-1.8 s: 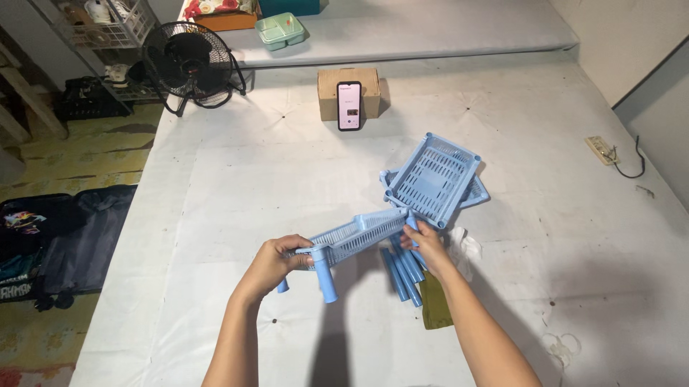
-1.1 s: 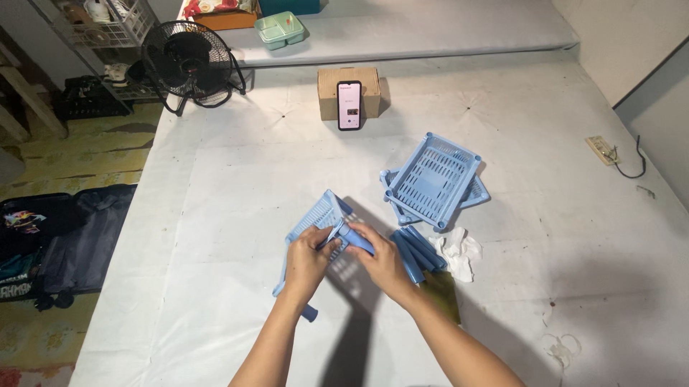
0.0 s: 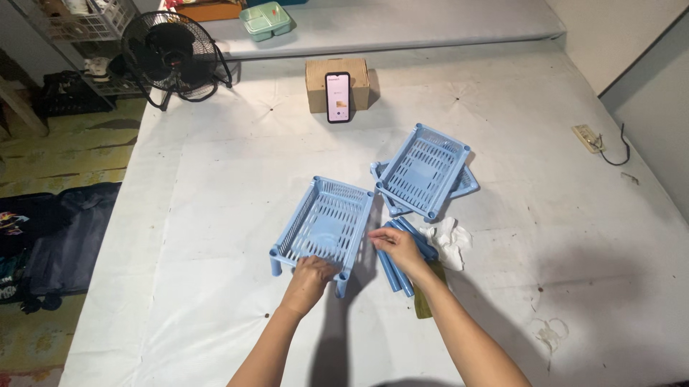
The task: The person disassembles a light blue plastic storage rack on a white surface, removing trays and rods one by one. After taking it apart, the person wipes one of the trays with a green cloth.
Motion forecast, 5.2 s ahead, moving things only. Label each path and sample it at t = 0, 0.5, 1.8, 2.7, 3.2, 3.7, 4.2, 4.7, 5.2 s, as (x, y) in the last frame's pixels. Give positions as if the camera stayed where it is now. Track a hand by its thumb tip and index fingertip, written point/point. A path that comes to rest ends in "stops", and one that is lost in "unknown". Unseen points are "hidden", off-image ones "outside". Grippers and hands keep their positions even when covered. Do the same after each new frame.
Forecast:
light blue slotted tray with legs: (326, 228) (322, 239) (325, 241) (325, 242) (330, 247) (364, 253) (356, 258) (348, 253) (333, 256)
olive green cloth: (428, 292) (428, 292) (435, 277) (410, 262) (374, 233) (301, 252) (334, 239) (292, 289) (371, 263)
left hand: (328, 276)/(338, 271) (310, 293)/(330, 289) (345, 276)/(353, 263) (306, 274)/(305, 273) (279, 254)/(284, 253) (294, 256)/(303, 252) (297, 254)/(303, 253) (285, 242)/(295, 247) (279, 241)/(287, 246)
right hand: (374, 241)/(370, 234) (403, 243)/(398, 238) (428, 282)/(432, 263) (413, 252)/(406, 239) (373, 232)/(378, 210) (314, 275)/(306, 252) (337, 247)/(346, 222) (318, 293)/(301, 283) (390, 271)/(369, 261)

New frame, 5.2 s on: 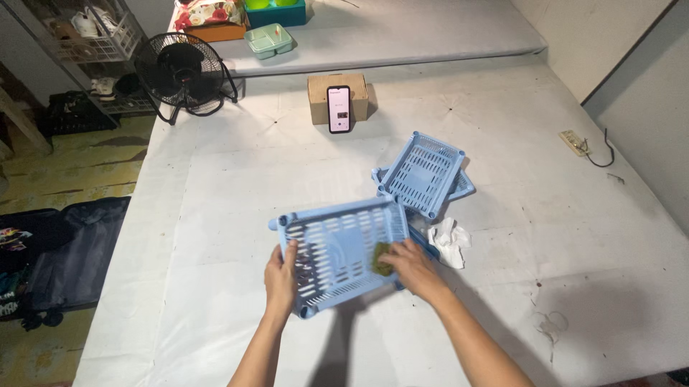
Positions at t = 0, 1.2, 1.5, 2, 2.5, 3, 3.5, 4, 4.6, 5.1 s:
light blue slotted tray with legs: (344, 256) (380, 273) (375, 277) (371, 277) (381, 282) (364, 272) (361, 268) (380, 267) (394, 268) (392, 269)
olive green cloth: (383, 258) (348, 225) (361, 233) (370, 226) (360, 238) (407, 223) (382, 239) (328, 261) (342, 245) (342, 253)
left hand: (294, 241)/(300, 248) (327, 258)/(326, 256) (325, 263)/(322, 259) (321, 264)/(320, 259) (329, 266)/(327, 260) (315, 263)/(313, 257) (315, 259)/(313, 255) (310, 252)/(322, 255) (326, 254)/(335, 250) (319, 251)/(338, 257)
right hand: (397, 271)/(377, 262) (345, 244)/(349, 220) (365, 244)/(364, 221) (364, 242)/(365, 212) (359, 252)/(354, 221) (401, 232)/(414, 207) (388, 252)/(390, 225) (340, 282)/(326, 273) (341, 253)/(338, 238) (351, 270)/(336, 263)

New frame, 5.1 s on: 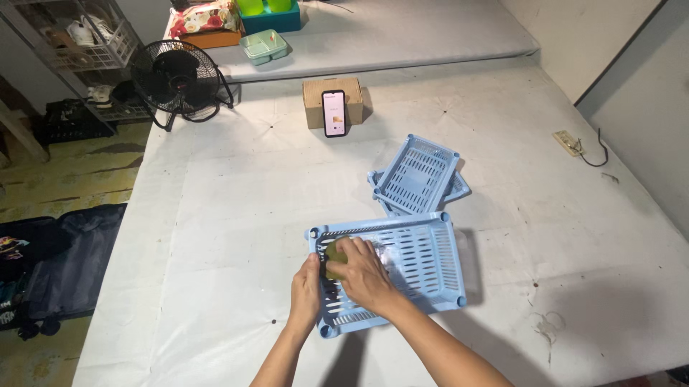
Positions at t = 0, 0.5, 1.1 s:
right hand: (344, 274)/(329, 268) (337, 264)/(321, 245) (338, 255)/(341, 247)

